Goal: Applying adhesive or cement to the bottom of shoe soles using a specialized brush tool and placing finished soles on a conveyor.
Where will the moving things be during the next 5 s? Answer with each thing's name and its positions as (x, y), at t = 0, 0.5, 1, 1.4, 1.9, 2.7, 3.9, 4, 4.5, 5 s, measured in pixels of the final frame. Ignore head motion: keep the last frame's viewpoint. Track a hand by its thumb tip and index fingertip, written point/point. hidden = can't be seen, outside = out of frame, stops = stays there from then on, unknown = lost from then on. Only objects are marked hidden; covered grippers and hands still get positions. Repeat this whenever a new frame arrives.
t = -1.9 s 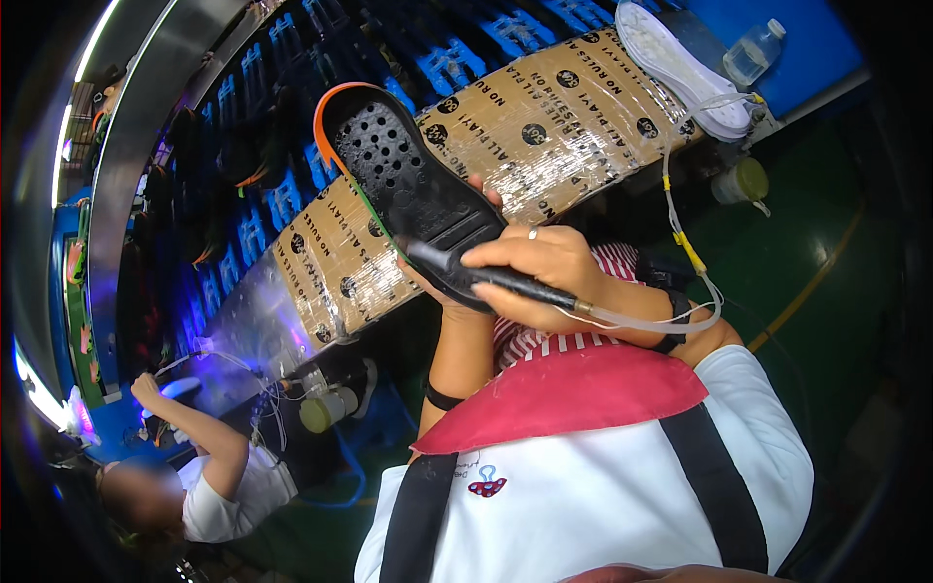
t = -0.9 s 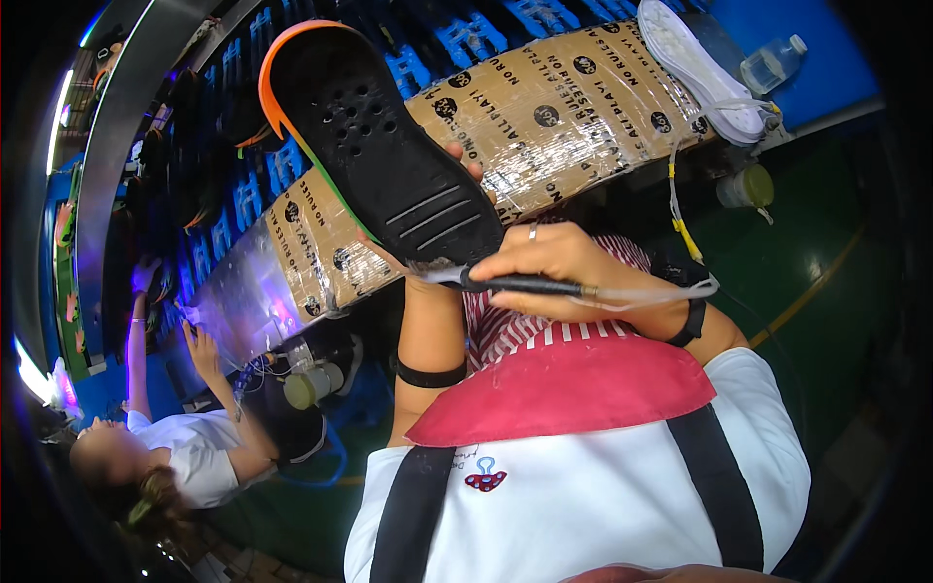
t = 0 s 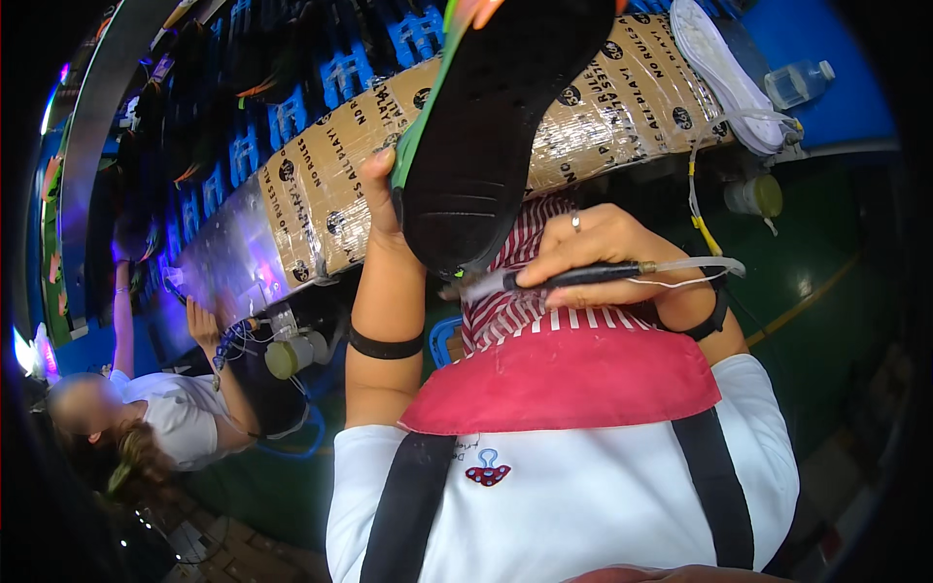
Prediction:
glue brush with black handle and feed tube: (554, 277) (541, 281) (573, 284) (573, 282) (552, 260) (546, 171) (625, 88) (619, 92) (620, 111) (599, 98)
black sole with orange and green trim: (488, 124) (552, 188) (530, 210) (511, 214) (488, 205) (478, 172) (108, 54) hidden hidden hidden
left hand: (378, 153)/(444, 110) (478, 143)/(511, 157) (498, 155)/(514, 180) (478, 155)/(493, 181) (437, 153)/(462, 171) (414, 157)/(471, 148) (71, 302)/(61, 260) (45, 205)/(43, 207) unknown
right hand: (553, 302)/(528, 284) (549, 296)/(527, 283) (568, 298)/(547, 291) (575, 292)/(548, 287) (558, 279)/(534, 268) (542, 176)/(532, 151) (625, 95)/(620, 78) (618, 98)/(613, 82) (612, 113)/(609, 99) (594, 97)/(590, 84)

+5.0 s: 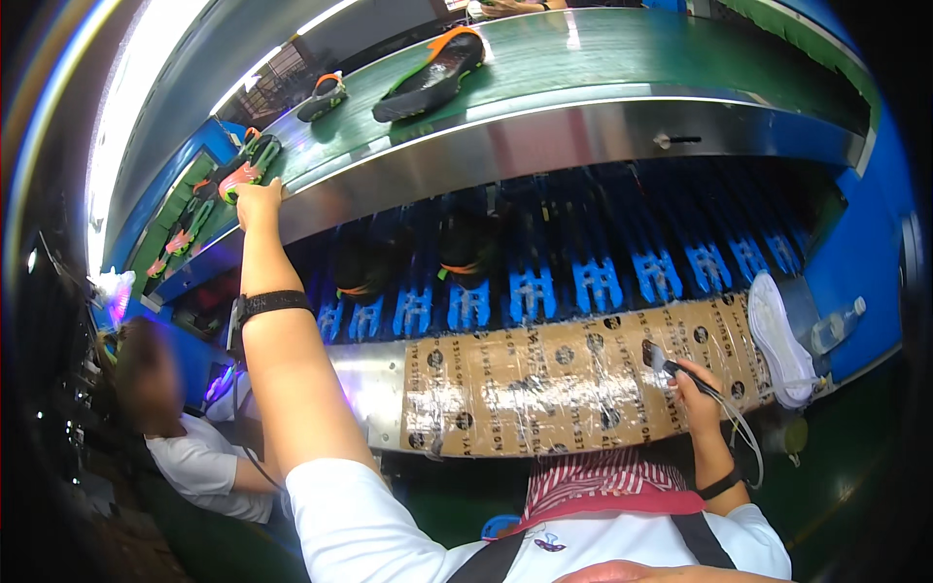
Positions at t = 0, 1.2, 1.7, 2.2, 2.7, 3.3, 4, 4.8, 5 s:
glue brush with black handle and feed tube: (681, 375) (655, 366) (681, 397) (691, 414) (665, 428) (612, 431) (616, 456) (606, 478) (621, 451)
black sole with orange and green trim: (249, 166) (365, 284) (512, 396) (530, 395) (563, 413) (612, 411) (591, 414) (573, 397) (569, 402)
left hand: (279, 179)/(242, 184) (368, 381)/(356, 384) (493, 454)/(475, 427) (513, 407)/(551, 399) (542, 422)/(591, 413) (587, 441)/(618, 435) (571, 437)/(608, 432) (549, 432)/(589, 420) (540, 432)/(583, 419)
right hand: (678, 375)/(677, 362) (659, 368)/(655, 353) (686, 400)/(683, 383) (692, 418)/(689, 400) (666, 433)/(664, 417) (609, 435)/(618, 417) (609, 463)/(617, 443) (599, 478)/(603, 460) (612, 459)/(619, 441)

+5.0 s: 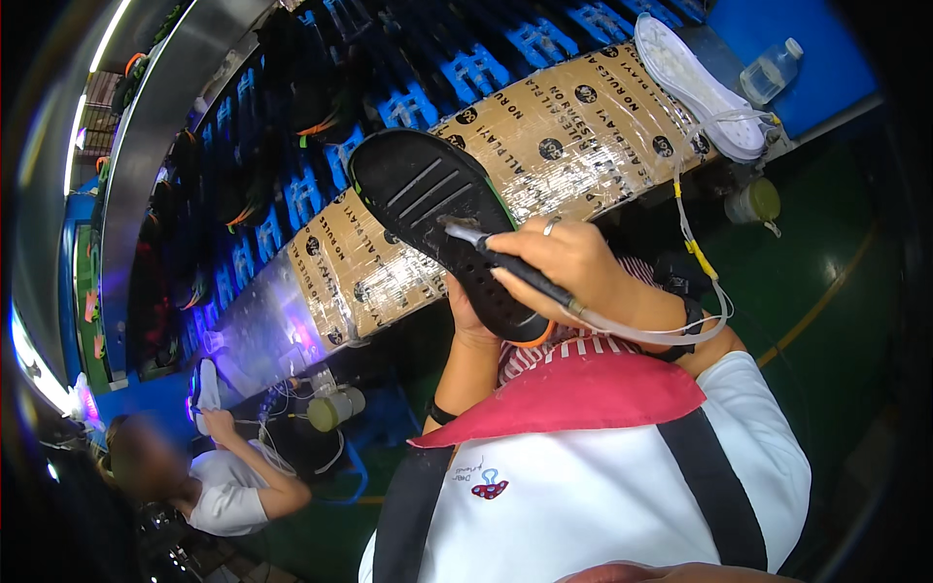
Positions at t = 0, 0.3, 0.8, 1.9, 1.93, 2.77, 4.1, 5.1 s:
glue brush with black handle and feed tube: (510, 262) (509, 294) (513, 274) (526, 302) (525, 299) (527, 325) (569, 212) (509, 193)
black sole with orange and green trim: (445, 226) (436, 221) (431, 223) (395, 209) (398, 207) (510, 206) (422, 235) (494, 254)
left hand: (434, 273)/(480, 238) (438, 271)/(486, 234) (424, 266)/(468, 231) (387, 261)/(437, 216) (392, 256)/(438, 216) (444, 236)/(479, 223) (361, 261)/(413, 218) (454, 278)/(496, 240)
right hand: (505, 277)/(499, 250) (503, 301)/(495, 274) (509, 290)/(501, 264) (524, 335)/(503, 313) (522, 329)/(502, 305) (533, 342)/(512, 324) (581, 225)/(564, 200) (494, 199)/(497, 177)

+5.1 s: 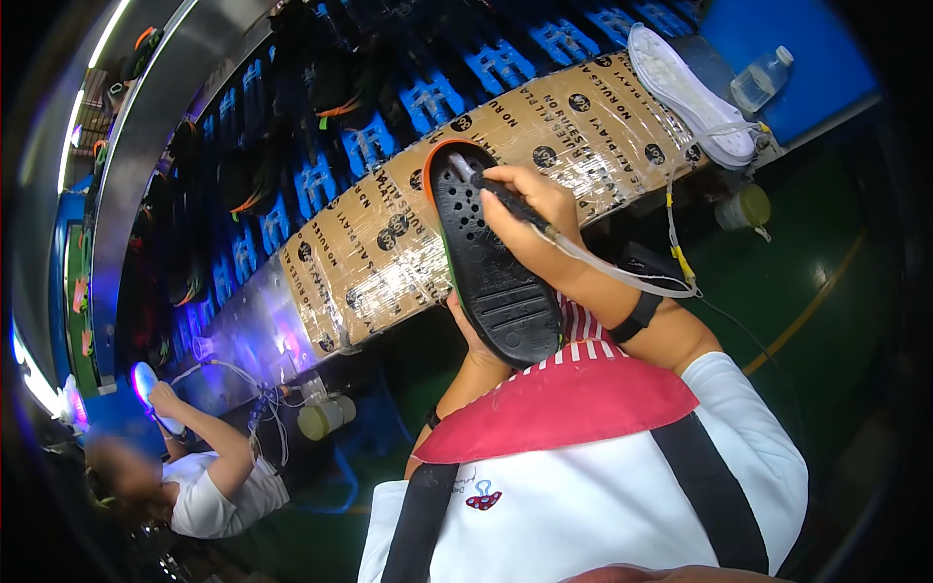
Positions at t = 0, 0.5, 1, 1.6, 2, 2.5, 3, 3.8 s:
glue brush with black handle and feed tube: (503, 195) (511, 197) (506, 213) (512, 203) (485, 258) (487, 258) (468, 268) (475, 306)
black sole with orange and green trim: (487, 259) (486, 254) (479, 253) (480, 250) (467, 238) (439, 225) (459, 208) (420, 211)
left hand: (446, 284)/(489, 245) (444, 282)/(486, 237) (440, 278)/(481, 232) (442, 285)/(480, 233) (435, 284)/(472, 236) (411, 286)/(460, 231) (432, 276)/(474, 236) (396, 265)/(454, 204)
right hand: (488, 201)/(492, 180) (498, 208)/(498, 180) (493, 228)/(490, 198) (504, 217)/(502, 191) (480, 272)/(473, 245) (483, 280)/(475, 249) (473, 267)/(466, 239) (478, 309)/(465, 284)

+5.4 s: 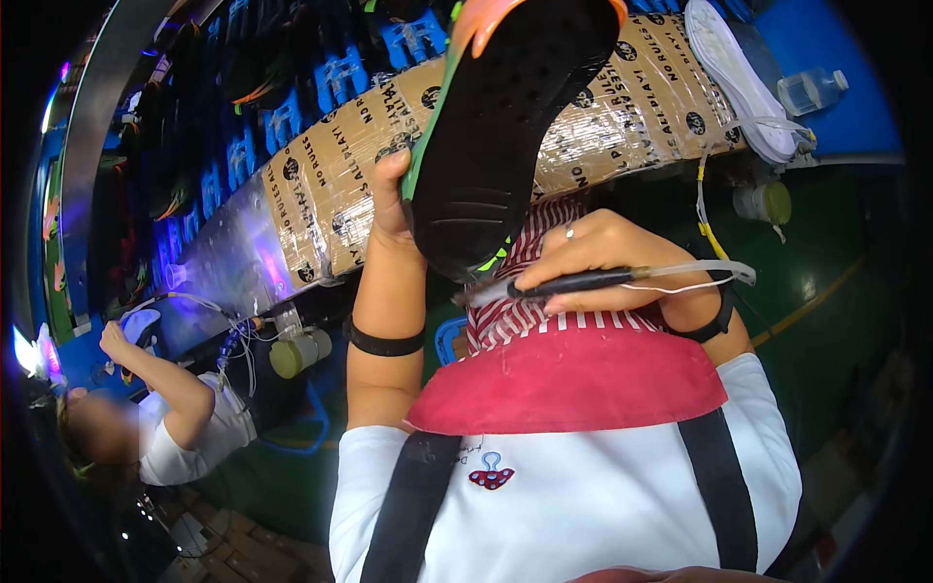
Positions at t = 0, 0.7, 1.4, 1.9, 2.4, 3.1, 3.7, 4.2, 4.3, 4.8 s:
glue brush with black handle and feed tube: (547, 286) (547, 302) (557, 287) (555, 273) (557, 273) (580, 129) (620, 106) (632, 77) (623, 69) (616, 67)
black sole with orange and green trim: (499, 128) (543, 180) (523, 206) (511, 203) (487, 202) (485, 175) (412, 142) (415, 113) (421, 110) (436, 104)
left hand: (387, 152)/(458, 118) (469, 143)/(508, 150) (497, 149)/(513, 182) (482, 148)/(497, 181) (452, 146)/(473, 175) (431, 154)/(479, 152) (319, 219)/(342, 174) (387, 202)/(294, 177) (386, 201)/(298, 173) (379, 205)/(297, 170)
right hand: (554, 311)/(530, 288) (554, 316)/(527, 299) (567, 296)/(543, 288) (567, 285)/(542, 272) (561, 281)/(543, 267) (565, 139)/(567, 113) (624, 113)/(615, 92) (658, 77)/(635, 71) (654, 73)/(630, 66) (646, 72)/(619, 62)

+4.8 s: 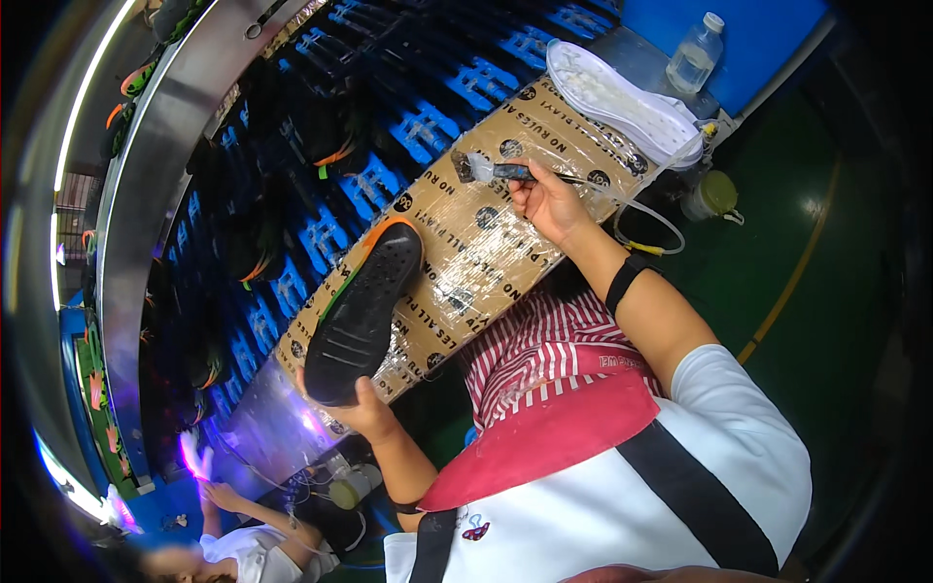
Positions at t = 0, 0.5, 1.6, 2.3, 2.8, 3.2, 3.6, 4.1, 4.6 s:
black sole with orange and green trim: (362, 310) (75, 319) (90, 189) stops
left hand: (360, 381)/(299, 363) (104, 471)/(88, 432) (284, 287)/(268, 285) (335, 293)/(317, 292) (337, 294)/(318, 292) (331, 308)/(317, 296) (336, 308)/(325, 293) (337, 304)/(346, 305) (152, 397)/(146, 405)

